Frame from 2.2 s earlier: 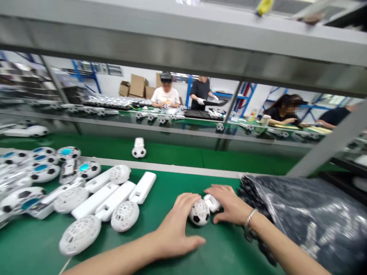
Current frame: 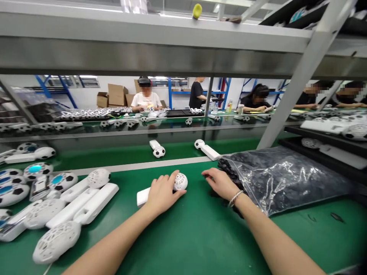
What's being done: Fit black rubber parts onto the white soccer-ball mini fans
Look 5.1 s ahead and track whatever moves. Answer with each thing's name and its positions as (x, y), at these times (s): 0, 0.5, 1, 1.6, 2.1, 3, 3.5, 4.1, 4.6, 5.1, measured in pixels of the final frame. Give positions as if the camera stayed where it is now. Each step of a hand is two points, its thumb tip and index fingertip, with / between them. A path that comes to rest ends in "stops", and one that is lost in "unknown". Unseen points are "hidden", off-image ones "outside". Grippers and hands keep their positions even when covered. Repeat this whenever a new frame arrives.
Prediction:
white soccer-ball mini fan: (172, 186) (182, 181) (182, 181) (183, 185) (179, 179) (180, 177) (178, 175) (179, 178) (181, 179) (182, 179)
small black rubber part: hidden (191, 182) (186, 186) (187, 190) (179, 186) (180, 186) hidden hidden hidden hidden
left hand: (183, 189)/(179, 171) (184, 189)/(186, 170) (187, 187)/(186, 172) (184, 189)/(187, 173) (174, 182)/(188, 172) (188, 189)/(187, 173) (184, 186)/(184, 170) (187, 191)/(187, 174) (189, 192)/(188, 176) (193, 195)/(192, 178)
right hand: (207, 176)/(202, 174) (193, 183)/(190, 183) (188, 186)/(188, 176) (197, 173)/(197, 170) (220, 172)/(217, 173) (195, 180)/(195, 183) (197, 174)/(193, 171) (189, 188)/(191, 185) (189, 183)/(190, 176) (218, 176)/(218, 179)

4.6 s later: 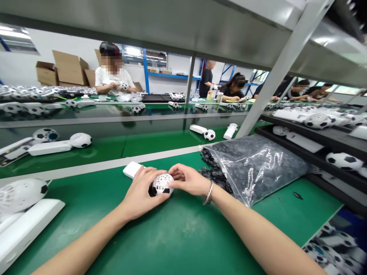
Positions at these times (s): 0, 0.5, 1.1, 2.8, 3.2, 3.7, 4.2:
white soccer-ball mini fan: (158, 181) (154, 183) (156, 181) (148, 186) (156, 184) (154, 184) (140, 134)
left hand: (169, 195)/(167, 174) (174, 199)/(173, 176) (166, 198)/(170, 177) (163, 198)/(164, 175) (164, 195)/(165, 178) (162, 194)/(165, 179) (139, 148)/(133, 139)
right hand: (169, 184)/(170, 174) (201, 169)/(201, 172) (172, 190)/(171, 191) (183, 173)/(183, 170) (167, 192)/(165, 192) (164, 190)/(165, 187) (197, 167)/(196, 163)

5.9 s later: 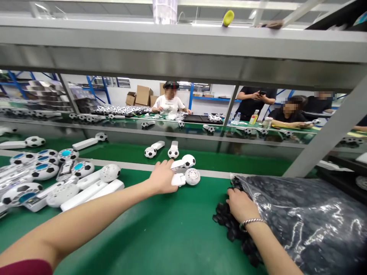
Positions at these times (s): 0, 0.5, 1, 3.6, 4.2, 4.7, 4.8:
white soccer-ball mini fan: (185, 178) (166, 203) (170, 211) (191, 206) (191, 206) stops
white soccer-ball mini fan: (182, 163) (167, 183) (171, 185) (126, 186) stops
small black rubber part: hidden hidden hidden (207, 199) (192, 211) stops
left hand: (178, 186)/(173, 178) (159, 228)/(152, 210) (173, 221)/(173, 193) (193, 210)/(197, 190) (198, 219)/(198, 191) (197, 216)/(199, 194) (197, 216)/(199, 195)
right hand: (231, 199)/(229, 196) (230, 199)/(230, 197) (229, 199)/(229, 197) (207, 200)/(206, 199) (192, 215)/(195, 216) (194, 214)/(197, 196) (194, 212)/(198, 195)

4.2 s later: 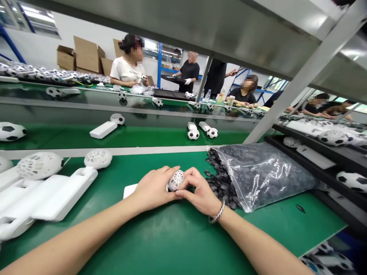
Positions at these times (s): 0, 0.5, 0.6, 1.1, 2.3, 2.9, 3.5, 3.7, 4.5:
white soccer-ball mini fan: (171, 183) (173, 182) (174, 181) (167, 177) (168, 177) (169, 173) (172, 174) stops
small black rubber part: (177, 189) (177, 188) (177, 188) (169, 185) (167, 186) hidden hidden hidden hidden
left hand: (183, 194)/(180, 168) (182, 192)/(181, 171) (182, 192)/(181, 171) (162, 179)/(176, 168) (181, 192)/(179, 170) (177, 192)/(180, 171) (173, 194)/(181, 176) (174, 193)/(182, 176) (180, 195)/(181, 176)
right hand: (177, 192)/(180, 192) (178, 190)/(181, 173) (179, 189)/(181, 172) (193, 178)/(193, 176) (185, 178)/(187, 171) (193, 174)/(190, 175) (187, 185)/(185, 186) (184, 187)/(181, 186) (182, 188)/(181, 187)

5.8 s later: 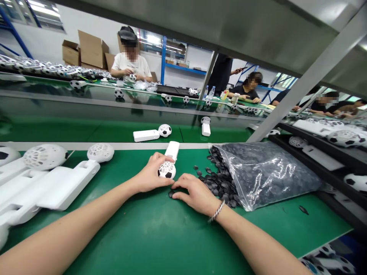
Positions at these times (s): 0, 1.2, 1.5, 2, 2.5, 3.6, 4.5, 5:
white soccer-ball mini fan: (169, 163) (192, 166) (194, 166) (188, 168) (183, 171) (140, 126) (150, 119) (150, 119)
white soccer-ball mini fan: hidden hidden hidden hidden hidden hidden outside (40, 122)
small black rubber part: (171, 193) (185, 173) (183, 174) (179, 178) (174, 181) hidden hidden hidden
right hand: (173, 197)/(172, 189) (189, 178)/(182, 168) (186, 177)/(181, 173) unknown

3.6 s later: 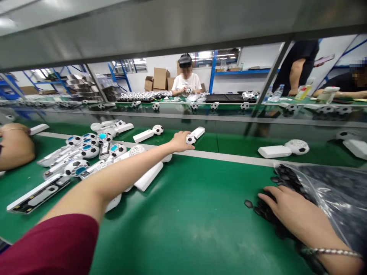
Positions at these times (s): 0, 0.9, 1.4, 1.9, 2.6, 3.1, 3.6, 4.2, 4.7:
white soccer-ball mini fan: (195, 136) (207, 131) stops
white soccer-ball mini fan: hidden (117, 130) (135, 131) (149, 123) (208, 203) (221, 188) (222, 191) (224, 190) (216, 187)
small black rubber part: hidden hidden hidden hidden hidden hidden (241, 199) (230, 199) (221, 195)
left hand: (193, 148)/(190, 134) (127, 135)/(119, 126) (133, 136)/(132, 129) (147, 129)/(148, 119) (197, 228)/(220, 202) (235, 210)/(225, 182) (231, 206)/(226, 179) (232, 204)/(229, 183) (213, 190)/(225, 177)

